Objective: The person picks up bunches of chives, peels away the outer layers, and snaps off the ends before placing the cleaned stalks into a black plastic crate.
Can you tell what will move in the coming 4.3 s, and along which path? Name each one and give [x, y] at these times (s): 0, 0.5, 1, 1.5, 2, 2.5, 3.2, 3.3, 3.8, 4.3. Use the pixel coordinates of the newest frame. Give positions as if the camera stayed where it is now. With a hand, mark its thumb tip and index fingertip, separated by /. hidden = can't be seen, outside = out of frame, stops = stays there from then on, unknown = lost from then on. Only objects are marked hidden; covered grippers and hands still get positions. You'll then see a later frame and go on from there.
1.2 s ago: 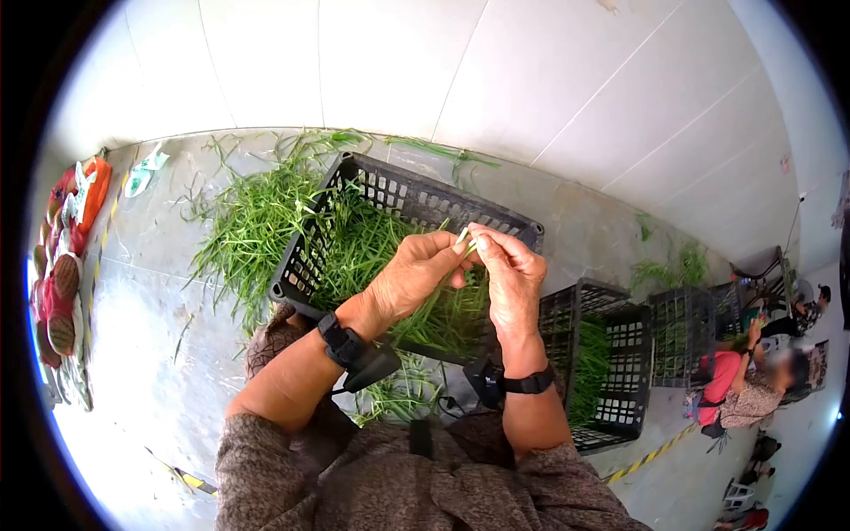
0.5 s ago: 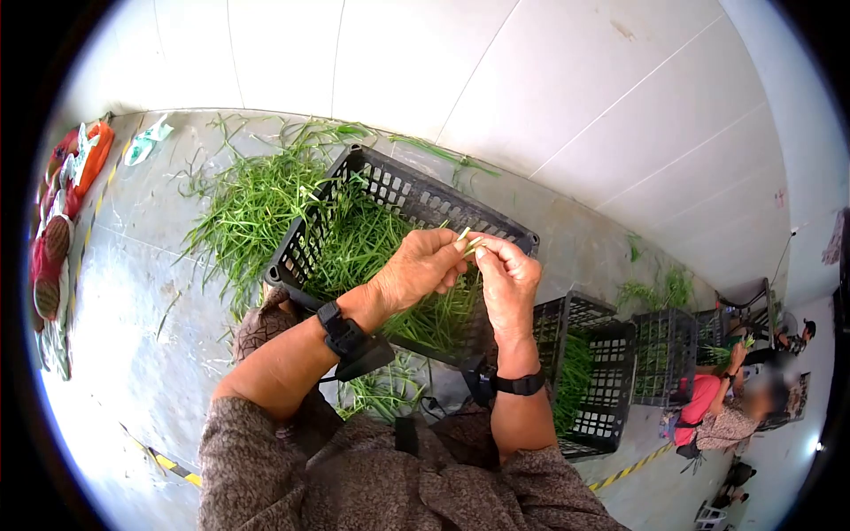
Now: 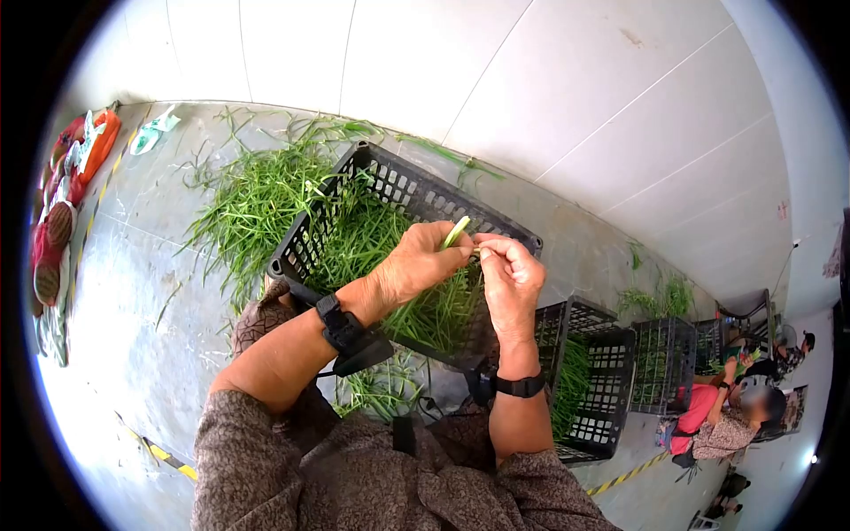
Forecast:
small bunch of green chives: [450, 238] [450, 238] [447, 240] [445, 237] [447, 236] [455, 249] [452, 302] [449, 310] [518, 282] [569, 334]
left hand: [471, 253]/[471, 253] [465, 253]/[464, 253] [463, 252]/[459, 250] [462, 250]/[459, 251] [466, 250]/[467, 250] [475, 251]/[484, 261] [488, 271]/[494, 296] [490, 270]/[491, 295] [459, 286]/[449, 302] [415, 252]/[410, 260]
right hand: [486, 251]/[484, 243] [489, 248]/[492, 239] [484, 254]/[485, 247] [492, 247]/[493, 240] [503, 247]/[501, 242] [482, 244]/[477, 231] [485, 251]/[470, 246] [484, 253]/[467, 250] [595, 252]/[582, 249] [623, 282]/[608, 280]

